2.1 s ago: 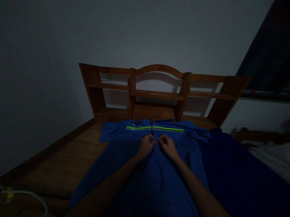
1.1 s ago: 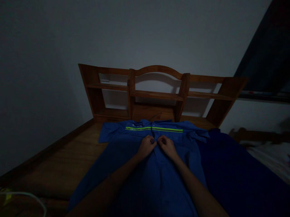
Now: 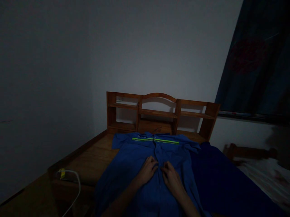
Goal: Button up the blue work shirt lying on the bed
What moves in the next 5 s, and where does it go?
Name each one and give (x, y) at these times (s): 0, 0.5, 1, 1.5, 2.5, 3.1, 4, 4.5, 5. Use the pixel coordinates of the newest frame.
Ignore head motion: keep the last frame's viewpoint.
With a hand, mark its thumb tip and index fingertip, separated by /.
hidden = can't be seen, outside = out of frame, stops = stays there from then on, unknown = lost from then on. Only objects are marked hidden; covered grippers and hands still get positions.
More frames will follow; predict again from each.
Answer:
right hand: (165, 171)/(160, 170) (165, 168)/(161, 161) (163, 167)/(159, 162) (161, 167)/(158, 164) (161, 168)/(161, 168) (161, 169)/(161, 168) (162, 167)/(162, 169) (162, 167)/(162, 169) (163, 165)/(161, 168)

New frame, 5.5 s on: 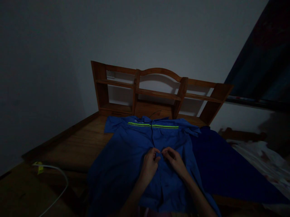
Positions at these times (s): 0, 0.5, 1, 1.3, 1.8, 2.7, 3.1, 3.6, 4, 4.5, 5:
blue work shirt with neon stripes: (157, 157) (157, 156) (157, 156) (157, 156) (157, 156) (155, 163) (156, 163) (156, 168) (156, 167) (156, 166) (156, 164)
left hand: (158, 158)/(161, 153) (158, 158)/(161, 152) (160, 156)/(162, 151) (159, 157)/(161, 152) (158, 156)/(160, 151) (170, 198)/(170, 184) (165, 203)/(165, 186) (170, 215)/(170, 198) (169, 211)/(168, 193) (164, 203)/(166, 188) (159, 196)/(158, 188)
right hand: (165, 152)/(164, 155) (165, 152)/(164, 155) (164, 153)/(163, 153) (164, 154)/(162, 153) (163, 155)/(161, 154) (172, 155)/(170, 152) (177, 198)/(173, 195) (178, 203)/(172, 195) (175, 203)/(170, 194) (173, 198)/(169, 194) (170, 197)/(169, 197)

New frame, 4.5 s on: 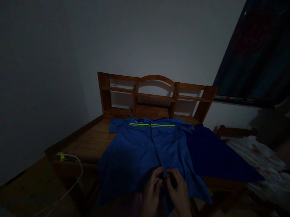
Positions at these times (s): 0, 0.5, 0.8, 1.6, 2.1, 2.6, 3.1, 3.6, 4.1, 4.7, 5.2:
left hand: (160, 179)/(162, 169) (157, 176)/(157, 171) (157, 177)/(158, 174) (156, 173)/(157, 172) (154, 174)/(157, 176) (151, 173)/(153, 171) (148, 170)/(149, 172) (149, 171)/(150, 169) (150, 172)/(150, 170) (152, 174)/(153, 169) (155, 176)/(157, 177)
right hand: (168, 176)/(165, 173) (166, 175)/(165, 176) (164, 176)/(163, 176) (164, 175)/(161, 170) (162, 174)/(159, 173) (157, 175)/(156, 173) (152, 174)/(150, 171) (156, 173)/(153, 172) (156, 174)/(153, 175) (158, 173)/(157, 173) (161, 172)/(159, 174)

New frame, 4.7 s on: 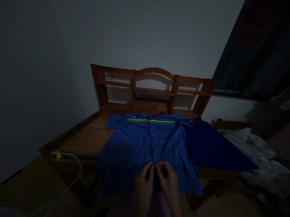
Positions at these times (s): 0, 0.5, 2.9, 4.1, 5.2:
blue work shirt with neon stripes: (150, 148) (151, 148) (141, 139) (141, 144) (142, 145)
left hand: (153, 168)/(153, 163) (155, 170)/(157, 170) (126, 148)/(121, 145) (141, 171)/(141, 168) (142, 169)/(144, 170)
right hand: (159, 167)/(157, 167) (161, 166)/(160, 168) (180, 150)/(179, 144) (147, 161)/(146, 162) (150, 166)/(148, 166)

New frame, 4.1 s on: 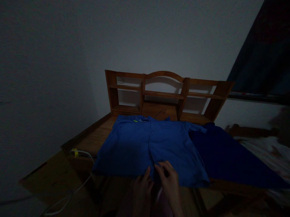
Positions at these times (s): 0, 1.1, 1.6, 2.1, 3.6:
left hand: (151, 176)/(150, 172) (152, 174)/(154, 175) (153, 174)/(154, 179) (154, 172)/(154, 177) (157, 174)/(156, 173)
right hand: (157, 166)/(156, 167) (160, 172)/(158, 171) (159, 172)/(159, 171) (158, 173)/(156, 173) (161, 172)/(159, 170)

